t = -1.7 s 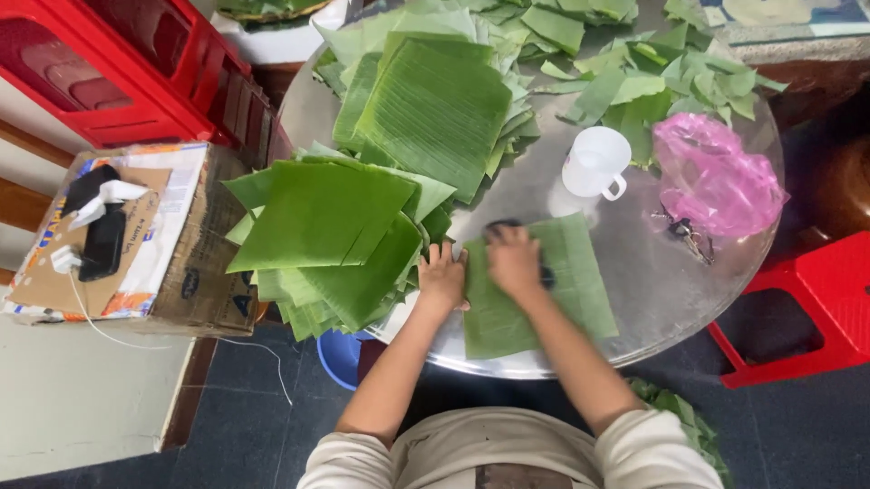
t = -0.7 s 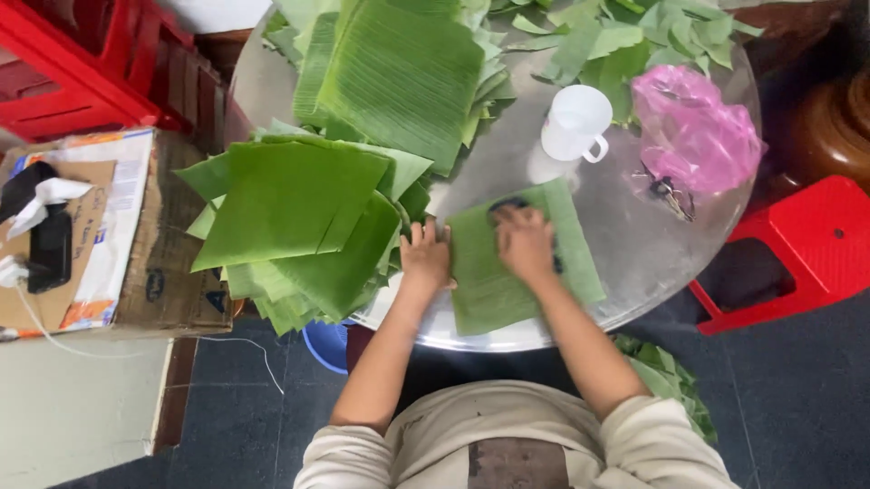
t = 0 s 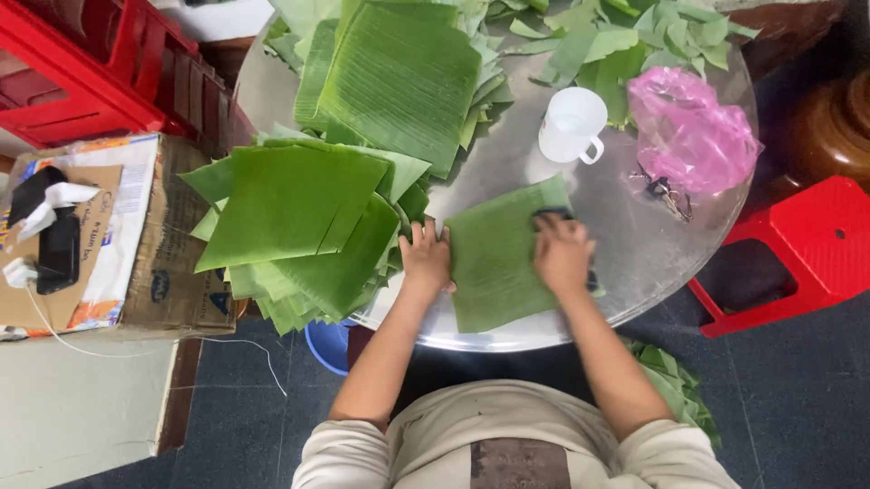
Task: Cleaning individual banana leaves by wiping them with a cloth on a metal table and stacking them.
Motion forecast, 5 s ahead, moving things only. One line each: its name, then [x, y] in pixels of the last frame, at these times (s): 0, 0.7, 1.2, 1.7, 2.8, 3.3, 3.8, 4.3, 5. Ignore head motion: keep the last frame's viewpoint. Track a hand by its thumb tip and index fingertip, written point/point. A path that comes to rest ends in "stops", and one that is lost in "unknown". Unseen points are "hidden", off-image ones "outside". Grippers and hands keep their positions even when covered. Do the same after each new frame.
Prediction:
dark blue cloth: [565, 242] [499, 313] [570, 267] [619, 257] [559, 190] [570, 200] [620, 228] [502, 262] [533, 311]
square banana leaf: [519, 257] [528, 250] [515, 254] [519, 252] [519, 258] [528, 265] [524, 289] [513, 278] [510, 275]
left hand: [452, 293]/[443, 231] [464, 341]/[456, 269] [477, 347]/[457, 267] [477, 345]/[458, 265] [477, 349]/[477, 284] [450, 332]/[478, 314] [455, 224]/[462, 220] [433, 249]/[435, 242] [439, 248]/[438, 234]
right hand: [542, 237]/[538, 222] [463, 328]/[452, 321] [547, 266]/[545, 260] [598, 255]/[594, 236] [529, 190]/[522, 177] [559, 216]/[553, 197] [598, 223]/[595, 210] [469, 255]/[466, 248] [513, 340]/[504, 326]

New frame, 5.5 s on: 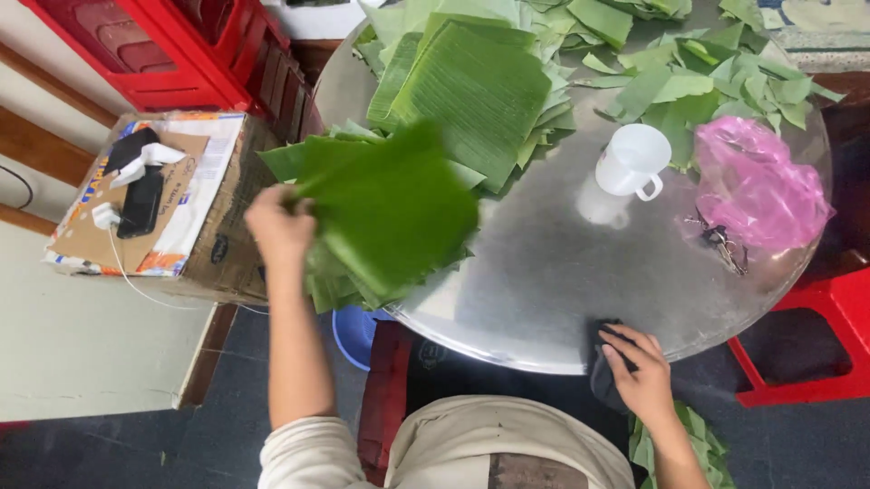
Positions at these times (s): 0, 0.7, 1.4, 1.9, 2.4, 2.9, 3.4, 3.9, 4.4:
dark blue cloth: [608, 361] [609, 338] [611, 341] [676, 326] [676, 326] [676, 326] [674, 319] [717, 328] [502, 290]
square banana leaf: [387, 206] [366, 214] stops
square banana leaf: [476, 98] [479, 102] [527, 107] [561, 260] [565, 265] [560, 275] [561, 274] [561, 261] [570, 271]
left hand: [306, 203]/[302, 193] [405, 124]/[391, 101] [484, 135]/[504, 129] [515, 331]/[531, 319] [469, 343]/[478, 324] [330, 428]/[320, 391] [520, 357]/[519, 315] [521, 323]/[515, 312] [498, 338]/[480, 316]
right hand: [606, 349]/[601, 334] [598, 332]/[597, 321] [598, 332]/[598, 320] [601, 287]/[606, 269] [492, 304]/[490, 275] [485, 332]/[488, 292] [656, 332]/[676, 309] [754, 332]/[740, 317] [498, 313]/[496, 288]

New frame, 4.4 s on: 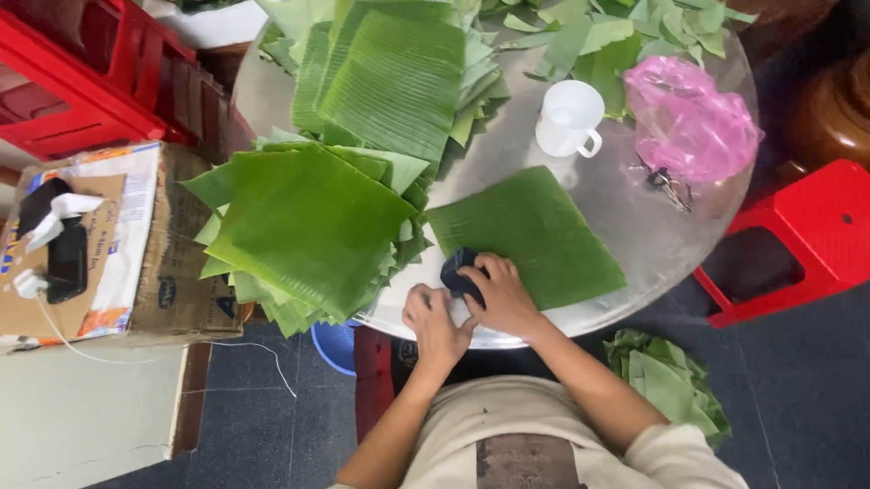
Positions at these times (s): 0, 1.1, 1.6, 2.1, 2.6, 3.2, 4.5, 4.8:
dark blue cloth: [462, 274] [454, 199] [475, 211] [510, 228] [529, 208] [514, 222] [528, 243] [538, 226]
left hand: [472, 320]/[450, 303] [478, 295]/[441, 229] [475, 295]/[436, 221] [475, 296]/[442, 225] [478, 295]/[444, 226] [479, 296]/[445, 228] [471, 326]/[456, 245] [471, 328]/[472, 252]
right hand: [467, 296]/[460, 272] [444, 210]/[448, 194] [466, 222]/[465, 206] [497, 245]/[488, 220] [529, 228]/[518, 204] [518, 235]/[502, 215] [519, 253]/[516, 237] [534, 247]/[524, 223]

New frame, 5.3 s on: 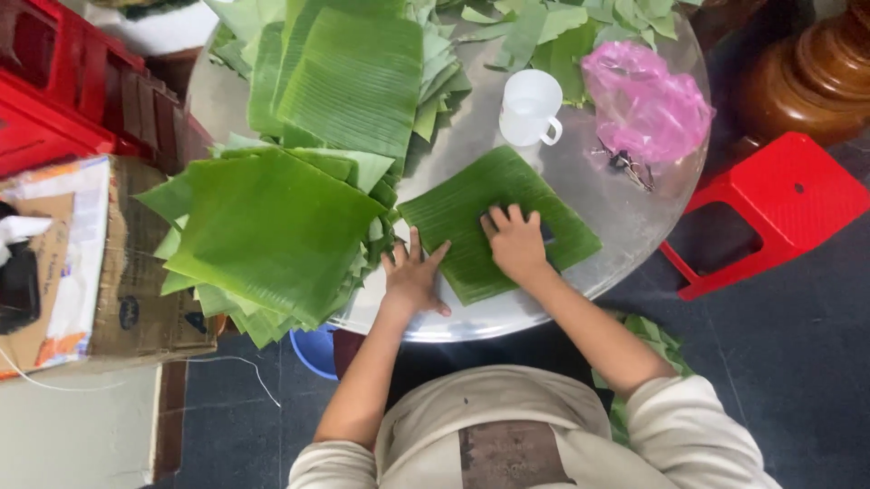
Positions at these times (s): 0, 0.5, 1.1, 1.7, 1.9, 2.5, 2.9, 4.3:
dark blue cloth: [517, 228] [497, 229] [590, 210] [630, 211] [633, 210] [621, 234] [450, 274] [452, 182]
square banana leaf: [498, 224] [498, 222] [498, 225] [502, 225] [531, 249] [500, 244] [506, 245] [500, 228]
left hand: [448, 318]/[448, 245] [449, 319]/[447, 245] [493, 307]/[484, 264] [471, 273]/[491, 253] [467, 242]/[487, 229] [448, 307]/[425, 258] [451, 317]/[416, 253] [449, 307]/[435, 246]
right hand: [497, 241]/[485, 224] [491, 239]/[494, 230] [580, 212]/[582, 197] [624, 212]/[633, 194] [625, 212]/[631, 195] [616, 223]/[618, 207] [444, 287]/[439, 268] [440, 184]/[445, 167]

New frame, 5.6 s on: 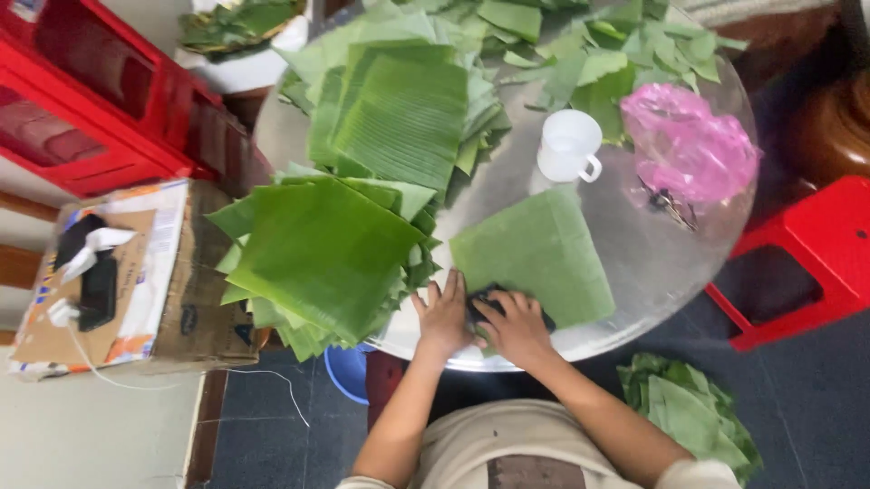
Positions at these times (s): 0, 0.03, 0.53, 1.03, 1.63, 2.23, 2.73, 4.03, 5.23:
dark blue cloth: [500, 306] [502, 304] [557, 264] [508, 273] [550, 218] [520, 229] [511, 230] [538, 208] [596, 258]
square banana leaf: [533, 262] [533, 263] [512, 274] [527, 263] [515, 269] [518, 283] [519, 279] [503, 283] [517, 282]
left hand: [483, 348]/[459, 277] [483, 349]/[458, 277] [482, 349]/[457, 278] [483, 347]/[455, 279] [483, 350]/[456, 278] [477, 358]/[455, 291] [473, 320]/[446, 259] stops
right hand: [482, 323]/[479, 306] [485, 322]/[482, 306] [575, 232]/[569, 227] [484, 292]/[480, 274] [540, 227]/[539, 222] [517, 238]/[511, 223] [512, 236]/[503, 228] [519, 211]/[512, 197] [580, 265]/[571, 251]

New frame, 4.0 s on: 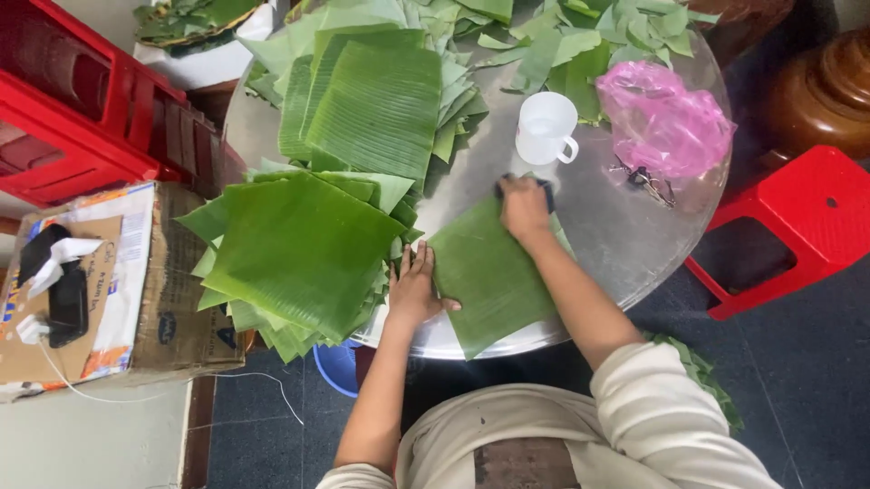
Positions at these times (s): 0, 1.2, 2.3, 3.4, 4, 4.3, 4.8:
dark blue cloth: [526, 194] [586, 242] [547, 293] [618, 263] [621, 261] [619, 263] [632, 267]
square banana leaf: [495, 272] [509, 271] [513, 265] [298, 263] [278, 255] stops
square banana leaf: [375, 107] [375, 107] [375, 107] [375, 107] [392, 107] [405, 115] [521, 245]
left hand: [463, 309]/[430, 250] [466, 311]/[435, 253] [469, 312]/[436, 254] [200, 221]/[194, 212] [353, 139]/[316, 129] [350, 118]/[341, 117] [492, 314]/[495, 310]
right hand: [507, 198]/[499, 184] [571, 250]/[561, 236] [540, 312]/[524, 300] [618, 270]/[614, 262] [619, 271]/[615, 260] [617, 274]/[614, 260] [633, 271]/[632, 263]

